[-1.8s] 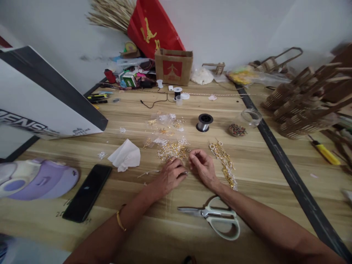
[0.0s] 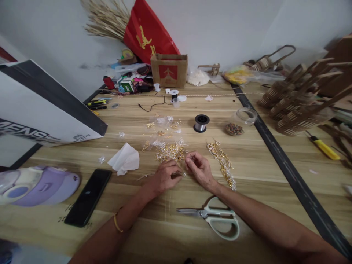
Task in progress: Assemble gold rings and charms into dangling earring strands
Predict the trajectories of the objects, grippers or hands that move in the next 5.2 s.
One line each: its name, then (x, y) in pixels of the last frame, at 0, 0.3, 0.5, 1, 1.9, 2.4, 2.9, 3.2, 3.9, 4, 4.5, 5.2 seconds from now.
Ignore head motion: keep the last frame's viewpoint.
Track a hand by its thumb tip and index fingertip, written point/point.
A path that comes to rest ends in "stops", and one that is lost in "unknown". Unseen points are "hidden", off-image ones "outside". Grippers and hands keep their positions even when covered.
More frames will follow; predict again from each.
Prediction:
left hand: (182, 176)/(183, 176) (180, 176)/(180, 179) (179, 174)/(178, 177) (179, 176)/(179, 176) (177, 174)/(178, 173) (179, 173)/(177, 171) (180, 175)/(178, 172) (180, 175)/(179, 172) (181, 176)/(183, 172) stops
right hand: (187, 160)/(187, 162) (186, 159)/(187, 162) (187, 158)/(187, 161) (186, 158)/(187, 162) (184, 159)/(185, 162) (179, 167)/(180, 170) (184, 159)/(185, 163) stops

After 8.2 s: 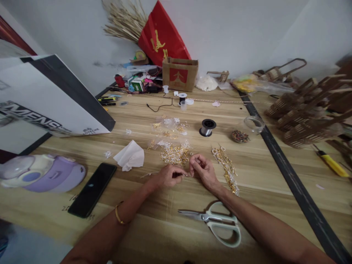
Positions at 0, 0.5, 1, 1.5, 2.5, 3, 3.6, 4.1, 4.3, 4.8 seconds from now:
left hand: (183, 177)/(189, 179) (183, 179)/(189, 178) (183, 177)/(185, 172) (183, 176)/(184, 176) (185, 176)/(184, 177) (185, 176)/(185, 177) (185, 176)/(185, 178) (185, 179)/(187, 176) (185, 177)/(188, 174) (187, 179)/(189, 180)

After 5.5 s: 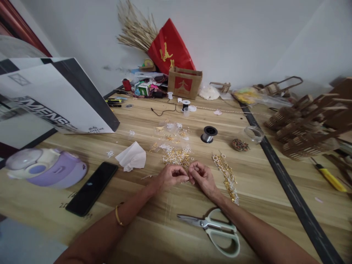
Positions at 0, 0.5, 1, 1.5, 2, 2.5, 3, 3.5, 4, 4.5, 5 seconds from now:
left hand: (190, 180)/(188, 180) (190, 179)/(187, 180) (187, 171)/(185, 175) (186, 171)/(184, 175) (185, 169)/(183, 172) (187, 172)/(184, 174) stops

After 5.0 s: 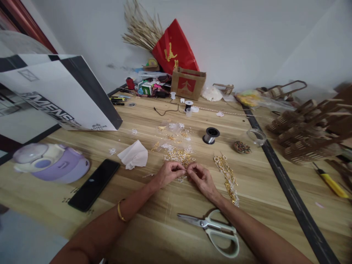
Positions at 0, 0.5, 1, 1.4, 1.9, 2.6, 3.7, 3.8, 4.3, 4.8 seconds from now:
thin gold ring and charm strand: (183, 178) (183, 178) (184, 178) (183, 178) (183, 179) (182, 176) (189, 184) (189, 184) (186, 182) (182, 181)
left hand: (187, 173)/(186, 174) (187, 172)/(186, 171) (187, 172)/(185, 174) (188, 171)/(185, 174) (188, 174)/(186, 176) (183, 167)/(183, 167) (181, 186)/(184, 189) (181, 186)/(182, 189) (158, 182)/(160, 184) (150, 187)/(151, 188)
right hand: (189, 171)/(188, 174) (189, 171)/(189, 174) (191, 169)/(191, 172) (189, 170)/(189, 172) (188, 172)/(187, 174) (192, 167)/(191, 171) (195, 172)/(195, 174) (195, 172)/(195, 174) (194, 175)/(195, 177) (193, 174)/(195, 177)

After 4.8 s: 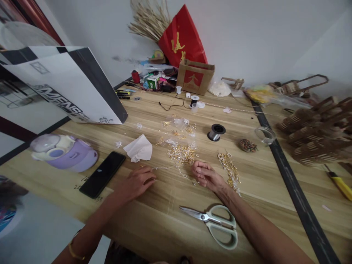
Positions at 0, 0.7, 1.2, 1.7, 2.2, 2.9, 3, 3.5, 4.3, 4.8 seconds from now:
left hand: (155, 179)/(155, 181) (157, 178)/(156, 181) (169, 167)/(167, 168) (190, 169)/(188, 169) (192, 170)/(189, 171) (186, 170)/(188, 173) (186, 170)/(188, 174) (187, 171)/(189, 174) (188, 171)/(188, 171) (186, 170)/(188, 171)
right hand: (197, 170)/(198, 173) (197, 170)/(197, 172) (197, 170)/(197, 172) (196, 169)/(197, 172) (193, 169)/(193, 172) stops

